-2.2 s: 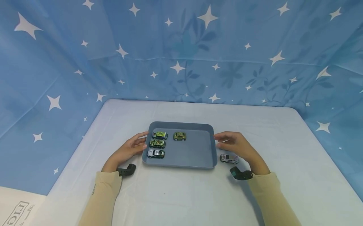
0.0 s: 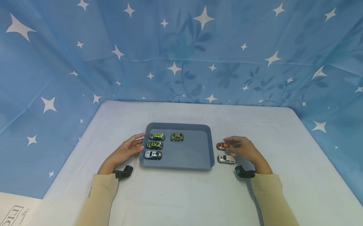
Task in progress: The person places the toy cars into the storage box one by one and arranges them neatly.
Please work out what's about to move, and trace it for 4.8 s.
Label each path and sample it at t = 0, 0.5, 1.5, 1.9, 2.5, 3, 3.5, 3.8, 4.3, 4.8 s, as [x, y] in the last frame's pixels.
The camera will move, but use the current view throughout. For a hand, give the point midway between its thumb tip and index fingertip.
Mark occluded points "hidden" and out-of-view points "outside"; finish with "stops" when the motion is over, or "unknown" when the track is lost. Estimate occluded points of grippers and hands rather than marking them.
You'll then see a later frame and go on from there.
red toy car: [225, 146] [224, 147] [225, 144] [223, 143] [217, 145] [210, 146] [203, 145] [198, 146] [189, 147] [185, 147]
right hand: [228, 147] [228, 148] [229, 145] [226, 145] [221, 146] [214, 147] [206, 147] [202, 147] [192, 149] [189, 148]

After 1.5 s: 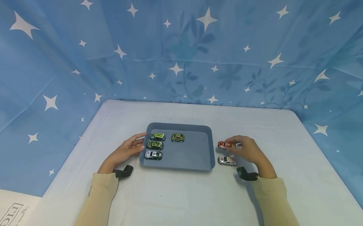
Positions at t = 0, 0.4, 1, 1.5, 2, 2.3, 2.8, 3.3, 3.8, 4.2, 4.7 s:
red toy car: [226, 145] [224, 145] [218, 146] [211, 147] [204, 146] [199, 147] [189, 148] [186, 148] [182, 149] [179, 148] [178, 147]
right hand: [229, 147] [227, 147] [222, 148] [215, 149] [207, 148] [203, 148] [193, 149] [189, 149] [185, 150] [183, 149] [181, 147]

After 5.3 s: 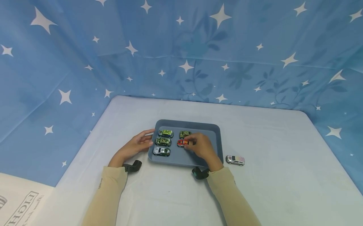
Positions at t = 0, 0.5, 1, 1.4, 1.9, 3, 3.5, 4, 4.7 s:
right hand: [187, 144] [189, 144] [192, 144] [193, 146] [197, 148] [203, 151] [210, 150] [217, 151] [227, 152]

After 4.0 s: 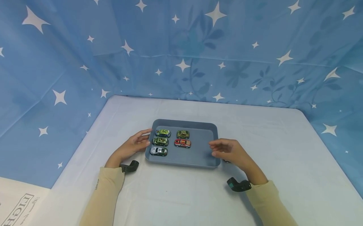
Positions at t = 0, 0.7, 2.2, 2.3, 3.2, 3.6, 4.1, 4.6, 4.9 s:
right hand: [215, 149] [224, 151] [233, 153] [233, 155] stops

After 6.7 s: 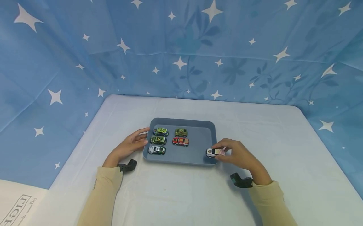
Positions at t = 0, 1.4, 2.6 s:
white and pink toy car: [215, 153] [195, 153] [183, 153]
right hand: [217, 154] [197, 154] [184, 154]

